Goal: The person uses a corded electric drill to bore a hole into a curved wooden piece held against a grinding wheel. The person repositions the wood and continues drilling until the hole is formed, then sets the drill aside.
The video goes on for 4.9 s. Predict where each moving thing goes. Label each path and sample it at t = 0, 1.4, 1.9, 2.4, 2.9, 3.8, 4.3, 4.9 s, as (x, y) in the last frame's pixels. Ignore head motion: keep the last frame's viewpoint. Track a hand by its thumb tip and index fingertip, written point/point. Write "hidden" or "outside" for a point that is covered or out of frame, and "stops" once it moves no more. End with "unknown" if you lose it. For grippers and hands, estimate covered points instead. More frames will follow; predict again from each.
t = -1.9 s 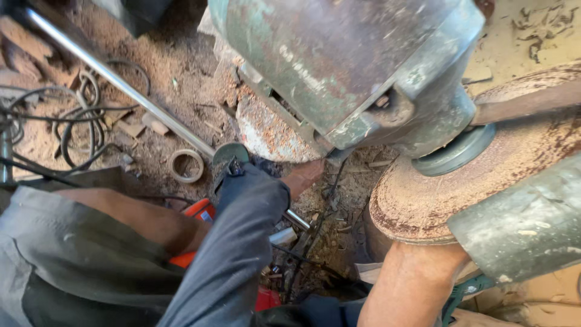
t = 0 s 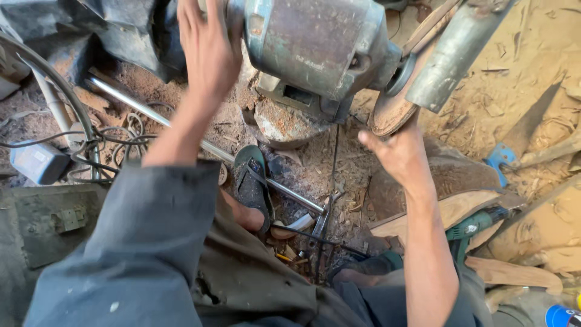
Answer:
curved wooden piece: (448, 211) (426, 214) (432, 223) (456, 144) stops
power cord with plug: hidden hidden hidden outside outside outside (321, 321) (301, 314)
right hand: (363, 133)/(394, 96) (397, 209)/(445, 218) (408, 217)/(451, 237) outside (328, 326)/(334, 325) (341, 323)/(345, 318) (361, 278)/(372, 275) (301, 308)/(307, 307)

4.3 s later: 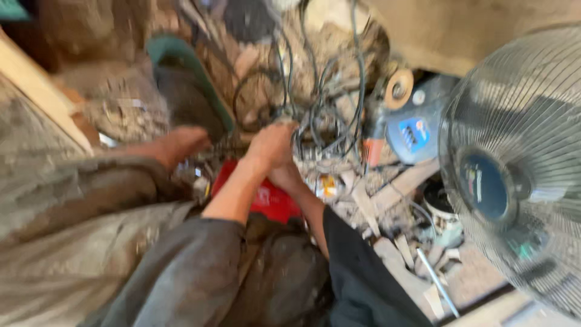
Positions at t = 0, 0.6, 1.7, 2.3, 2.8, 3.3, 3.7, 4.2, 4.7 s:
tangled bunch of black cables: (313, 123) (325, 123) (321, 132) (320, 141) (314, 148) (311, 153) (320, 150) (336, 150) (340, 147)
power cord with plug: (325, 190) (324, 207) (292, 179) (348, 198) (419, 147) (304, 104) (380, 71) (377, 177) (370, 169)
left hand: (287, 138)/(295, 126) (292, 126)/(294, 112) (290, 151)/(293, 142) (279, 161)/(286, 150) (269, 120)/(265, 99) (281, 117)/(274, 98) (293, 146)/(297, 140) (312, 147)/(315, 138) (314, 148)/(319, 138)
right hand: (266, 158)/(265, 143) (317, 207)/(320, 198) (290, 186)/(292, 179) (336, 205)/(331, 195) (414, 149)/(417, 148) (288, 135)/(283, 120) (385, 92)/(390, 91) (367, 164)/(364, 158) (355, 191)/(352, 168)

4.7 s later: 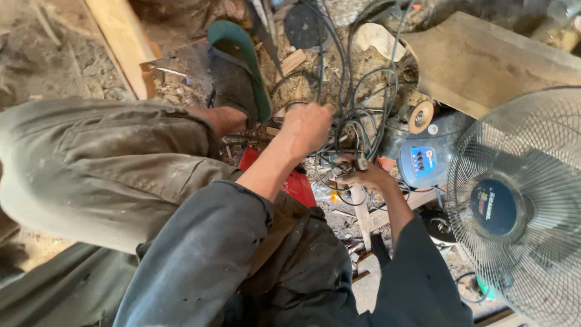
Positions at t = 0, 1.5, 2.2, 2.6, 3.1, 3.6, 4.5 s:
tangled bunch of black cables: (350, 129) (370, 120) (367, 129) (365, 131) (365, 122) (367, 127) hidden
power cord with plug: (358, 164) (358, 161) (368, 167) (362, 169) (371, 167) hidden hidden
left hand: (322, 124)/(329, 116) (348, 120)/(352, 111) (349, 123)/(352, 116) (346, 125)/(348, 116) (348, 123)/(348, 113) (355, 122)/(355, 115) (119, 138)/(110, 131)
right hand: (339, 181)/(341, 159) (358, 166)/(351, 152) (362, 171)/(368, 178) (355, 169)/(367, 173) (362, 167)/(371, 170) (356, 172)/(363, 169) outside

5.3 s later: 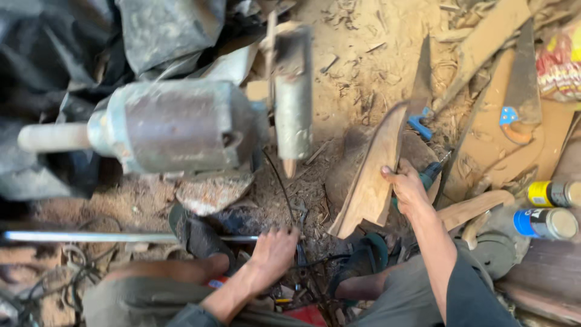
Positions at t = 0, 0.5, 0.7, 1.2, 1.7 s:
curved wooden piece: (374, 173) (313, 204) (327, 231) (333, 227) (323, 222)
left hand: (290, 246)/(294, 233) (319, 233)/(313, 217) (333, 257)/(328, 238) (299, 244)/(319, 230) (287, 237)/(310, 227)
right hand: (381, 169)/(384, 161) (325, 191)/(318, 175) (326, 185)/(318, 174) (326, 170)/(318, 157) (314, 163)/(306, 156)

